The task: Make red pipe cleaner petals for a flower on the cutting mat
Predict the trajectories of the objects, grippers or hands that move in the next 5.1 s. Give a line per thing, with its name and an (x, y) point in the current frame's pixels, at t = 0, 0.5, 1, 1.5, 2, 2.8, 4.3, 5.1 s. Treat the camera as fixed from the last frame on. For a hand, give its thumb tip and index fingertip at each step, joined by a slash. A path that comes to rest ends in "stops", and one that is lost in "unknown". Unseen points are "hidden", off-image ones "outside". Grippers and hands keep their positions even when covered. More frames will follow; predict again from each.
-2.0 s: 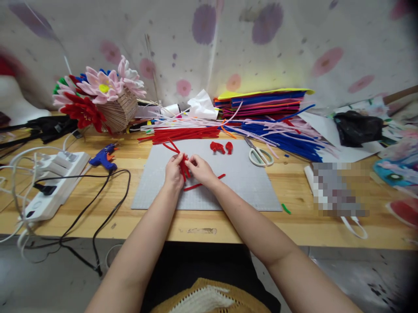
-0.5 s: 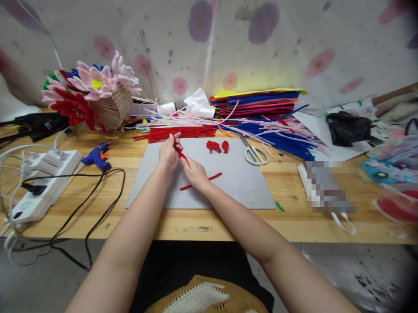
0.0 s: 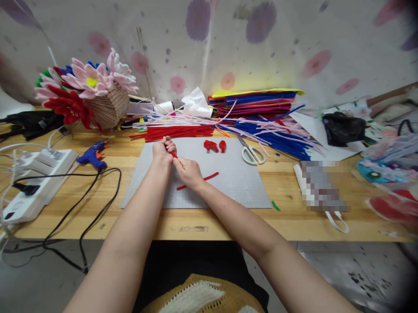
red pipe cleaner petal: (174, 155) (181, 150) (181, 155) (182, 161) (189, 162) (182, 166) (180, 166) (192, 164)
left hand: (137, 135)/(137, 136) (135, 133)/(153, 135) (150, 147)/(154, 149) (152, 150)/(154, 154) (162, 156)/(163, 162) (155, 155)/(157, 158) (156, 160)/(154, 159) (164, 163)/(161, 164)
right hand: (144, 157)/(146, 168) (153, 149)/(153, 162) (151, 152)/(151, 164) (149, 163)/(152, 169) (165, 149)/(167, 149) (158, 155)/(157, 153) (160, 157)/(156, 153) (162, 159)/(170, 159)

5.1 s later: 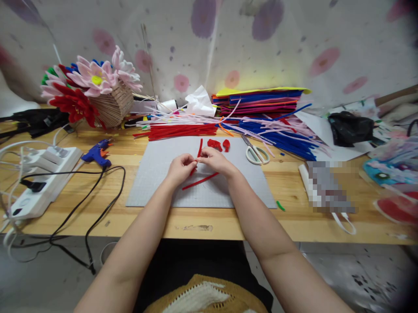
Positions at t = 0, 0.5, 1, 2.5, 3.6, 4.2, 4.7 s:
red pipe cleaner petal: (196, 163) (194, 162) (190, 161) (184, 157) stops
left hand: (168, 161)/(165, 163) (167, 152)/(166, 155) (162, 151)/(159, 154) (155, 147)/(153, 153) (159, 151)/(158, 152) (159, 150)/(156, 152) (156, 147)/(158, 148)
right hand: (166, 157)/(174, 158) (166, 150)/(169, 153) (163, 151)/(163, 153) (154, 157)/(153, 165) (162, 155)/(162, 163) (157, 156)/(157, 162) (157, 158)/(158, 164)

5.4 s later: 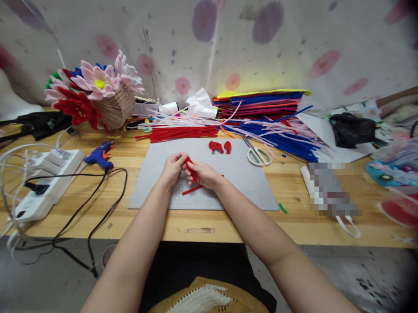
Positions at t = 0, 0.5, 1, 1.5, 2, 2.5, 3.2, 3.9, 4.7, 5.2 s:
red pipe cleaner petal: (190, 165) (189, 163) (188, 163) (191, 161) (194, 167) (192, 159) stops
white-handled scissors: (254, 152) (254, 152) (254, 152) (254, 152) (254, 152) (254, 152) (254, 152) (254, 151) (211, 155) (201, 153)
left hand: (160, 153)/(158, 156) (159, 154)/(156, 157) (156, 154)/(155, 157) (162, 152)/(162, 159) (168, 157)/(164, 160) (166, 157)/(165, 161) (162, 154)/(162, 161) (159, 153)/(160, 158) (159, 152)/(159, 149) (163, 153)/(163, 151)
right hand: (156, 161)/(155, 166) (156, 162)/(156, 168) (156, 163)/(156, 169) (157, 159)/(158, 166) (166, 153)/(166, 154) (168, 150)/(170, 154) (212, 138)/(215, 141) (225, 154)/(231, 159) (181, 168)/(187, 153) (173, 164)/(178, 146)

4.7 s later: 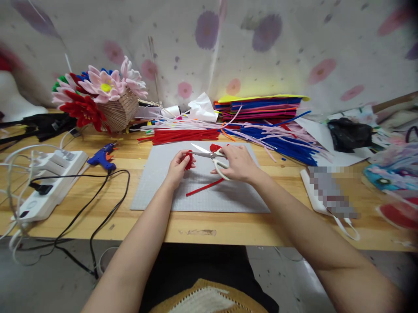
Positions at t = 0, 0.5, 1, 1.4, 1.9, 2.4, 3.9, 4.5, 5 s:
red pipe cleaner petal: (189, 160) (191, 161) (191, 162) (191, 162) (191, 161) (192, 162) (183, 173) (181, 164) (186, 162)
white-handled scissors: (213, 157) (203, 156) (202, 156) (201, 156) (201, 157) (200, 156) (199, 162) (248, 149) (254, 157)
left hand: (161, 154)/(161, 151) (166, 156)/(166, 153) (166, 156)/(166, 152) (165, 156)/(166, 153) (165, 156)/(166, 153) (165, 156)/(167, 155) (163, 160)/(164, 167) (153, 149)/(153, 150) (154, 150)/(155, 149)
right hand: (183, 170)/(189, 155) (175, 166)/(180, 149) (174, 168)/(179, 148) (173, 167)/(178, 152) (172, 166)/(180, 157) (172, 164)/(180, 157) (176, 171)/(176, 158) (218, 152)/(226, 151) (192, 150)/(196, 147)

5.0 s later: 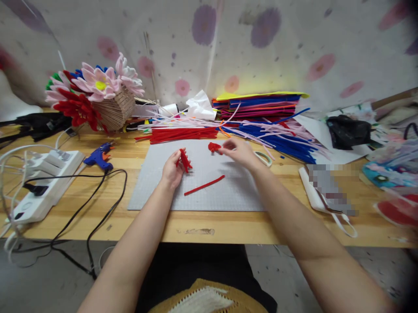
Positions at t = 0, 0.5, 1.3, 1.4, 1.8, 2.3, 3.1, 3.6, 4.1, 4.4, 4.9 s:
left hand: (152, 149)/(153, 148) (157, 151)/(157, 151) (159, 154)/(157, 156) (154, 153)/(153, 156) (155, 149)/(157, 156) (160, 153)/(160, 160) (158, 153)/(159, 156) (157, 152)/(160, 155) (157, 154)/(154, 158) (159, 155)/(156, 158) (162, 155)/(159, 161)
right hand: (190, 148)/(194, 146) (159, 155)/(158, 159) (153, 162)/(153, 166) (152, 164)/(152, 168) (154, 164)/(156, 168) (155, 163)/(156, 168) (157, 164)/(157, 169) (157, 164)/(157, 169) (156, 165)/(157, 170) (159, 159)/(161, 167) (162, 157)/(166, 166)

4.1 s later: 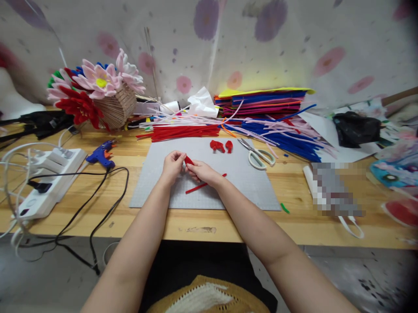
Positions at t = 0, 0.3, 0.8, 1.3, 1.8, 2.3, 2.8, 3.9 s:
red pipe cleaner petal: (189, 162) (190, 160) (193, 162) (191, 161) (193, 160) (196, 164) (198, 160) (199, 158)
left hand: (158, 152)/(155, 156) (160, 152)/(157, 156) (163, 153)/(160, 159) (159, 150)/(160, 153) (167, 153)/(168, 158) (173, 167)/(174, 167) (175, 165)/(174, 157) (171, 161)/(172, 160)
right hand: (157, 163)/(158, 168) (159, 157)/(162, 164) (163, 155)/(167, 164) (162, 160)/(160, 162) (167, 150)/(168, 154) (166, 156)/(168, 158) (167, 155)/(169, 157) (167, 155)/(171, 159)

